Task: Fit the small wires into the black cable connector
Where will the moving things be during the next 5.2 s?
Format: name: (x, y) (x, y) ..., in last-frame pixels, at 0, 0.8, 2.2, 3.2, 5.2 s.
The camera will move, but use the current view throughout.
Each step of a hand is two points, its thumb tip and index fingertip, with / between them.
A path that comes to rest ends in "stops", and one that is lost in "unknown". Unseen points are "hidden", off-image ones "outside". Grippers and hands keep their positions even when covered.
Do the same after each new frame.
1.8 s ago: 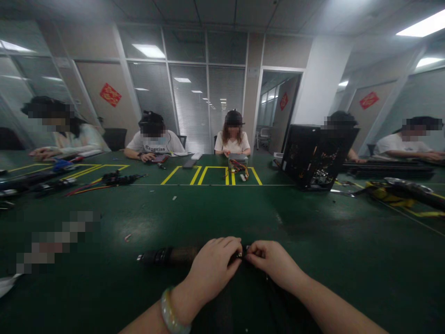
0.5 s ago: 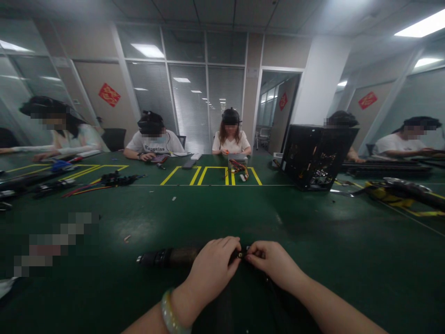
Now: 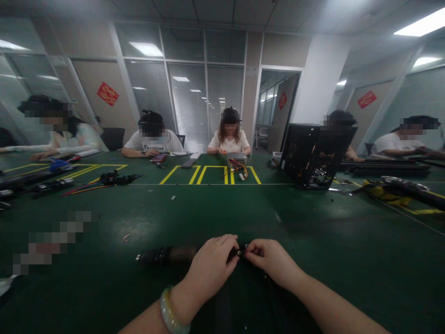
left hand: (235, 257)/(238, 252) (238, 257)/(240, 253) (235, 257)/(240, 255) (234, 258)/(245, 250) (246, 276)/(254, 265)
right hand: (247, 256)/(245, 259) (246, 255)/(246, 259) (246, 256)/(245, 258) (245, 253)/(241, 251) unknown

